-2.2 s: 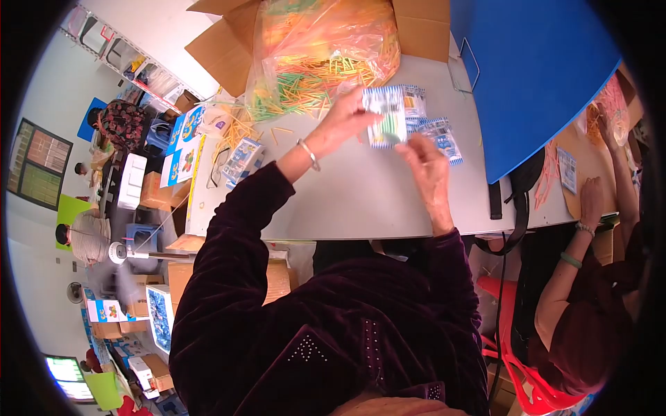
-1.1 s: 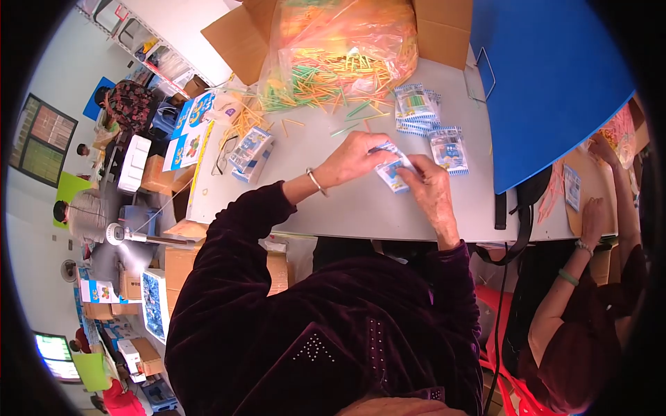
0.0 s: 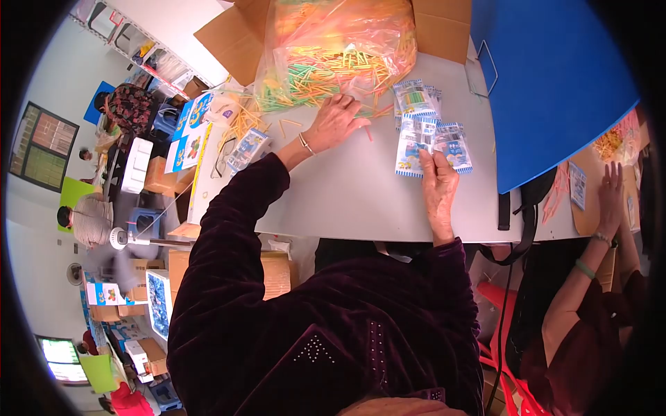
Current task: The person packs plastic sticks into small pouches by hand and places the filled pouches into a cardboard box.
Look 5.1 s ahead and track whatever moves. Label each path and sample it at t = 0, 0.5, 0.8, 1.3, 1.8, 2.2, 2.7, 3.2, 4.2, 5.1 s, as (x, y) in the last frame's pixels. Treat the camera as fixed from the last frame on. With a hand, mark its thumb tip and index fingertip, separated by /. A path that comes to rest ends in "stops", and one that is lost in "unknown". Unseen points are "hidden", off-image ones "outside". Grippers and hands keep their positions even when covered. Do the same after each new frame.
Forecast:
blue-and-white striped pouch: (415, 147) (417, 143) (426, 141) (427, 140) (427, 140) (427, 142) (424, 143) (419, 142) (416, 142) (392, 145)
bunch of thin plastic sticks: hidden hidden hidden hidden hidden hidden hidden hidden (315, 71) (360, 73)
left hand: (362, 122)/(359, 107) (339, 125)/(347, 118) (363, 111)/(366, 103) (350, 114)/(350, 105) (364, 129)/(366, 104) (340, 103)/(357, 88) (350, 108)/(357, 101) (327, 80)/(334, 74) (321, 75)/(320, 69) (365, 65)/(377, 67)
right hand: (421, 156)/(423, 165) (425, 154)/(426, 163) (433, 150)/(430, 160) (433, 151)/(431, 158) (433, 150)/(430, 156) (434, 152)/(432, 158) (432, 152)/(430, 164) (429, 152)/(430, 163) (424, 153)/(427, 163) (402, 149)/(396, 153)

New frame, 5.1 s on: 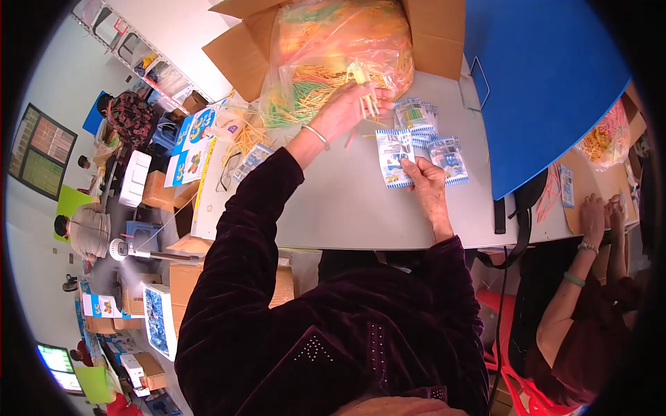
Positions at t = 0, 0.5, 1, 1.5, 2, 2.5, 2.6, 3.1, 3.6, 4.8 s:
blue-and-white striped pouch: (395, 158) (394, 170) (394, 172) (391, 173) (392, 174) (384, 140) (383, 140) (380, 151) (381, 154) (388, 148)
bunch of thin plastic sticks: (365, 92) (381, 106) (375, 114) (369, 118) (374, 125) (383, 141) (382, 141) (380, 154) (381, 157) hidden
left hand: (371, 85)/(381, 86) (391, 104)/(400, 106) (383, 115)/(395, 118) (379, 123)/(394, 128) (384, 133)/(397, 135) (364, 107)/(376, 107) (361, 102)/(375, 106) (373, 116)/(393, 121) (364, 95)/(390, 97) (395, 151)/(397, 122)
right hand: (404, 162)/(399, 166) (404, 171)/(398, 178) (403, 173)/(395, 175) (402, 176)/(394, 176) (401, 177)/(394, 178) (394, 145)/(387, 145) (394, 145)/(386, 145) (392, 154)/(385, 152) (393, 157)/(386, 154) (391, 158)/(387, 157)

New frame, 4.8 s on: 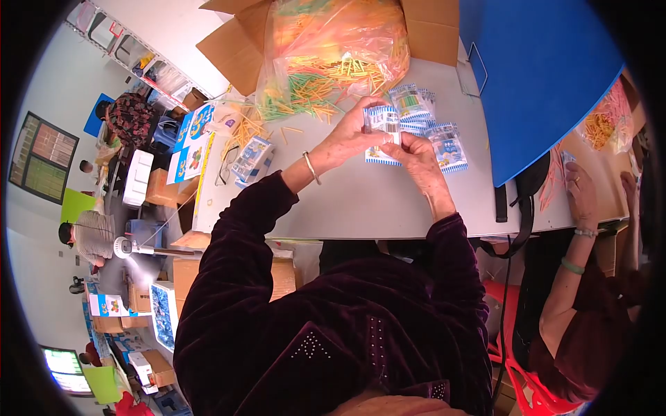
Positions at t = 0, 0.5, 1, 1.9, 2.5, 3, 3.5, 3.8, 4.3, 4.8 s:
blue-and-white striped pouch: (382, 135) (381, 138) (380, 140) (384, 139) (411, 107) (408, 106) (412, 101) (408, 94) (393, 108) (409, 133)
stack of filled blue-and-white pouches: (415, 115) (415, 115) (415, 115) (415, 115) (415, 115) (406, 110) (407, 105) (403, 97) (385, 104) (403, 130)
left hand: (389, 137)/(390, 108) (378, 133)/(385, 116) (388, 130)/(392, 111) (384, 134)/(387, 112) (408, 100)/(401, 72) (403, 106)/(386, 72) (413, 104)/(414, 84) (408, 100)/(410, 75) (393, 114)/(397, 90) (410, 137)/(414, 117)
right hand: (386, 145)/(381, 144) (391, 145)/(382, 147) (388, 148)/(385, 154) (393, 146)/(387, 147) (431, 103)/(439, 108) (412, 99)/(429, 104) (419, 98)/(423, 95) (417, 90)/(423, 86) (447, 105)/(457, 101) (443, 141)/(457, 139)

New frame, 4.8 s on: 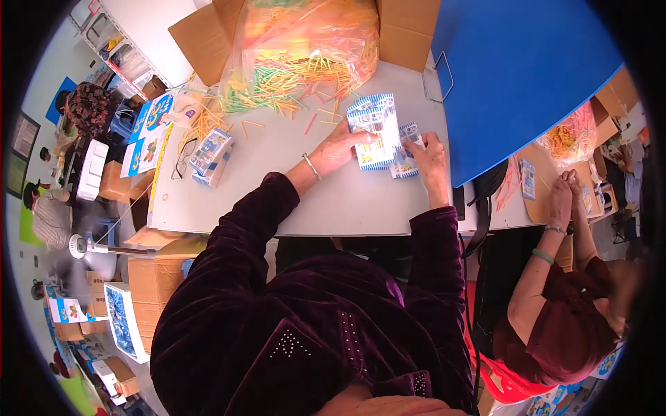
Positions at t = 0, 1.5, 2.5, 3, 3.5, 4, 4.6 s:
stack of filled blue-and-white pouches: (374, 130) (332, 163) (164, 294) (201, 315) (195, 311) (187, 293) hidden
left hand: (375, 137)/(380, 118) (329, 185)/(348, 138) (165, 290)/(156, 278) (216, 322)/(202, 316) (213, 311)/(201, 305) (185, 289)/(175, 284) (295, 130)/(286, 117)
right hand: (406, 143)/(419, 141) (336, 182)/(348, 152) (346, 176)/(352, 148) (334, 176)/(343, 154) (332, 177)/(340, 153) (352, 178)/(356, 146) (343, 179)/(352, 151)

